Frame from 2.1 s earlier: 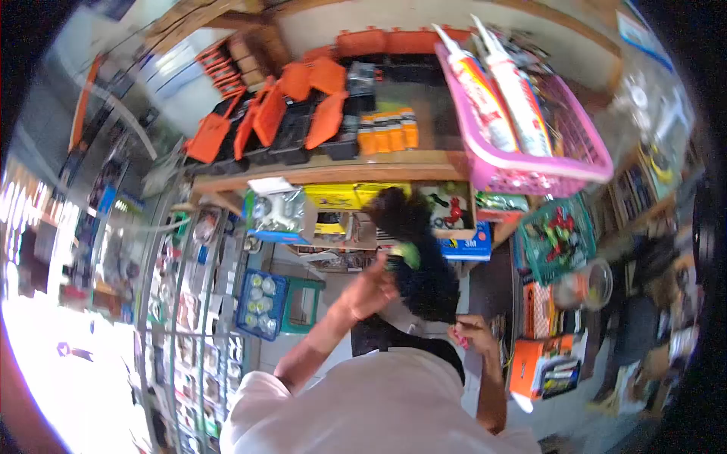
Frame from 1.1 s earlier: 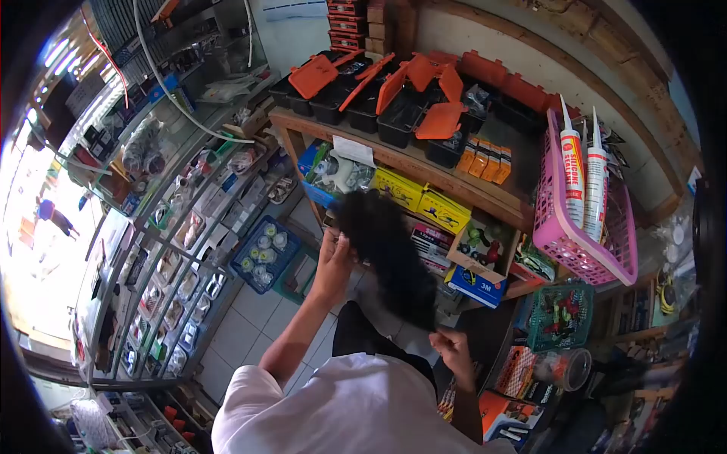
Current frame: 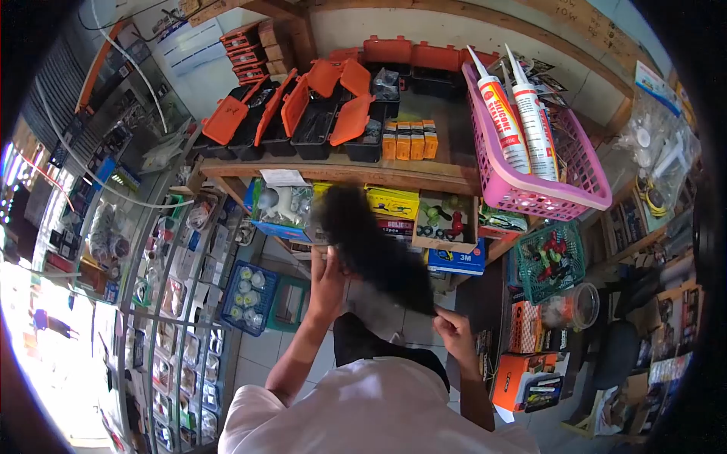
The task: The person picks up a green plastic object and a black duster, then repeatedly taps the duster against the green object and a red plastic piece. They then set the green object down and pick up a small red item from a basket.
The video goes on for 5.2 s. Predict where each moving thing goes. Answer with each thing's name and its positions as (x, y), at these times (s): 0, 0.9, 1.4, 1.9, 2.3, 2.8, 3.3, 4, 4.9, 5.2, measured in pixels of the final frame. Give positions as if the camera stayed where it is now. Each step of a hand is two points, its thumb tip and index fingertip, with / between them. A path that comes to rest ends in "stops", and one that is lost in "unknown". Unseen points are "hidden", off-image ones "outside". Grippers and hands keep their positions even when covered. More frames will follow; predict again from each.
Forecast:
black feather duster with pink handle: (381, 259) (377, 258) (380, 266) (396, 254) (392, 269) (405, 258) (409, 252) (404, 247) (457, 157) (457, 157)
green plastic tap: hidden hidden (334, 252) (344, 242) (350, 240) (358, 237) (365, 241) hidden hidden hidden
left hand: (331, 249)/(334, 236) (342, 268)/(347, 254) (332, 262)/(341, 254) (338, 261)/(347, 250) (334, 257)/(345, 243) (344, 256)/(358, 242) (351, 258)/(363, 247) (355, 251)/(356, 239) (408, 224)/(401, 231) (436, 217)/(432, 223)
right hand: (431, 323)/(430, 314) (429, 323)/(429, 314) (432, 323)/(431, 315) (440, 319)/(439, 310) (447, 324)/(444, 315) (450, 317)/(447, 309) (451, 316)/(447, 310) (466, 316)/(457, 316) (505, 231)/(479, 222) (530, 279)/(517, 270)

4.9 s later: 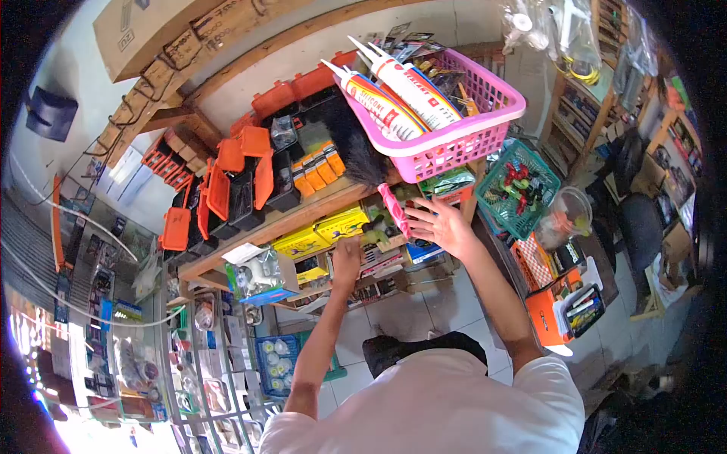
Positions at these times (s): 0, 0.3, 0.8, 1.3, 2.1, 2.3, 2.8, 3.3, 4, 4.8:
black feather duster with pink handle: (359, 155) (359, 155) (359, 155) (359, 155) (359, 155) (359, 155) (359, 155) (371, 175) (366, 274) (360, 267)
red plastic tap: hidden hidden hidden hidden (468, 255) (449, 276) (391, 286) (348, 269) hidden hidden
left hand: (357, 238)/(357, 247) (385, 217)/(385, 224) (394, 215)/(387, 216) (389, 234)/(385, 234) (434, 254)/(440, 259) (431, 270)/(432, 285) (378, 289)/(384, 302) (338, 277)/(347, 289) (317, 260)/(324, 258) (328, 271)/(331, 268)
right hand: (438, 196)/(415, 202) (497, 221)/(481, 220) (529, 199)/(525, 201) (515, 204)/(532, 204) (484, 265)/(498, 258) (460, 285)/(474, 274) (416, 217)/(413, 216) (416, 241)/(399, 228) (434, 321)/(425, 303) (436, 311)/(425, 293)

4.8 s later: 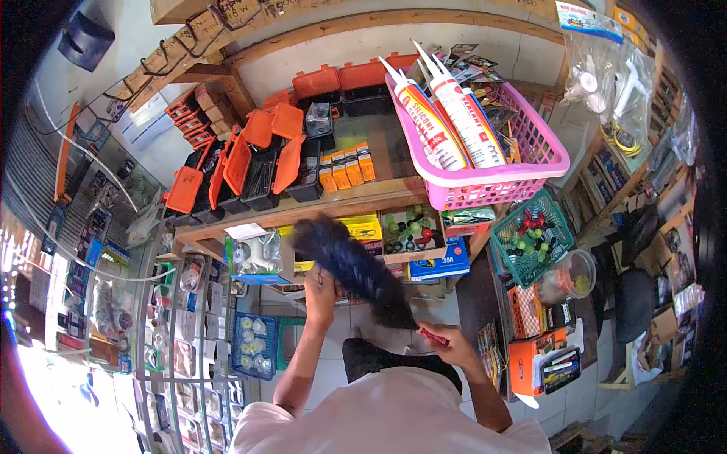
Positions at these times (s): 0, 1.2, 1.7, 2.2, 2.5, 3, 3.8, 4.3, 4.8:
black feather duster with pink handle: (363, 278) (362, 272) (365, 278) (385, 274) (362, 293) (360, 301) (370, 272) (361, 289) (367, 274)
red plastic tap: hidden hidden (337, 276) (333, 268) hidden hidden hidden (357, 260) (330, 266)
left hand: (331, 275)/(335, 272) (355, 303)/(352, 297) (337, 298)/(337, 293) (334, 297)/(333, 286) (325, 297)/(323, 293) (327, 293)/(323, 293) (332, 278)/(339, 284) (347, 278)/(359, 272) (347, 283)/(349, 294)
right hand: (427, 339)/(422, 320) (420, 339)/(417, 318) (425, 341)/(420, 321) (439, 341)/(437, 322) (434, 352)/(430, 333) (436, 349)/(430, 331) (435, 342)/(430, 324) (423, 342)/(419, 324) (428, 342)/(425, 321)

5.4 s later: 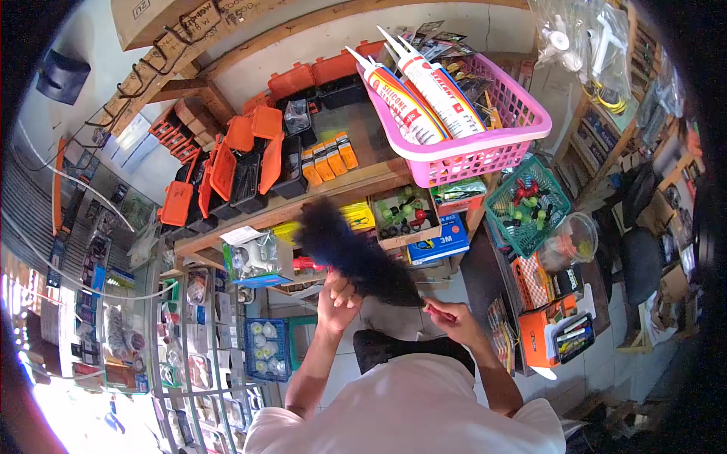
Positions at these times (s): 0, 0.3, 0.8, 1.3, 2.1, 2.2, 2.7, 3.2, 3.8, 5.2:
black feather duster with pink handle: (363, 261) (359, 270) (359, 272) (358, 290) (370, 185) (385, 169) (373, 152) stops
red plastic tap: (309, 263) (304, 270) (302, 275) (329, 298) (361, 293) (376, 296) (388, 279) hidden hidden hidden
left hand: (332, 275)/(330, 287) (328, 282)/(321, 296) (326, 280)/(332, 295) (330, 300)/(332, 292) (337, 283)/(349, 304) (354, 287)/(360, 306) (368, 271)/(372, 286) (383, 213)/(374, 219) (407, 191)/(404, 195) (417, 261)/(424, 264)
right hand: (432, 318)/(426, 300) (434, 325)/(426, 306) (440, 320)/(432, 301) (448, 329)/(438, 314) (426, 274)/(421, 248) (414, 255)/(412, 220) (394, 196)/(387, 193) (495, 249)/(490, 244) (514, 263)/(511, 260) (520, 217)/(523, 230)

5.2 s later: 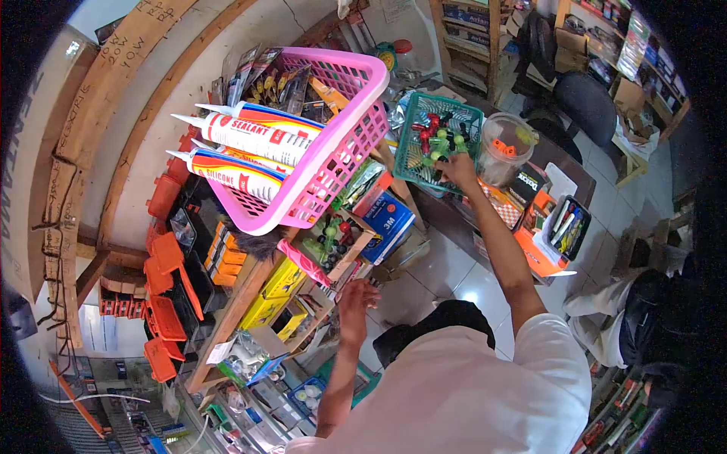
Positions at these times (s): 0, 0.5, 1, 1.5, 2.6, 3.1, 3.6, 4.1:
black feather duster with pink handle: (259, 238) (259, 238) (259, 238) (269, 283) (322, 411) (294, 410) (302, 411) (309, 420)
green plastic tap: (438, 160) (394, 266) (330, 352) (288, 388) (269, 411) (280, 409) (285, 409) (289, 409)
left hand: (357, 286)/(368, 282) (397, 293)/(410, 298) (337, 372)/(354, 376) (299, 404)/(316, 403) (285, 428)/(297, 426) (301, 427)/(300, 430) (305, 424)/(305, 423) (311, 434)/(313, 429)
right hand: (435, 163)/(448, 172) (397, 281)/(407, 283) (300, 241)/(304, 258) (326, 324)/(329, 327) (375, 409)/(367, 402) (346, 409)/(337, 402) (351, 408)/(340, 401) (357, 405)/(349, 407)

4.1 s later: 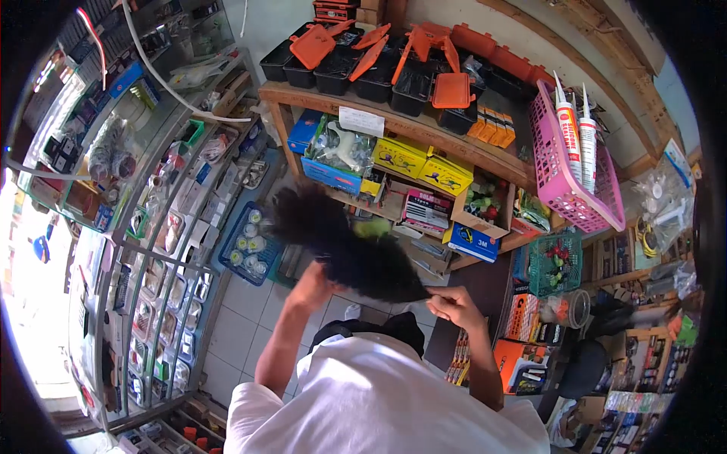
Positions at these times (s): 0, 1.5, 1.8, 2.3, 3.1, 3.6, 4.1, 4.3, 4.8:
black feather duster with pink handle: (354, 257) (383, 260) (386, 268) (385, 255) (370, 258) (368, 256) (389, 234) (379, 233) (365, 251)
green plastic tap: (368, 229) (348, 250) (339, 261) (336, 248) hidden hidden (328, 206) (324, 205) (312, 201)
left hand: (340, 267)/(348, 266) (316, 247)/(316, 238) (310, 242)/(314, 234) (304, 238)/(307, 230) (293, 228)/(293, 223) (296, 225)/(293, 222) (314, 223)/(312, 224) (325, 231)/(321, 234) (323, 243)/(326, 239)
right hand: (434, 300)/(422, 293) (454, 311)/(445, 307) (455, 313)/(446, 305) (453, 310)/(445, 306) (446, 304)/(438, 299) (446, 306)/(435, 297) (437, 299)/(427, 291) (433, 301)/(424, 290) (420, 302)/(415, 293)

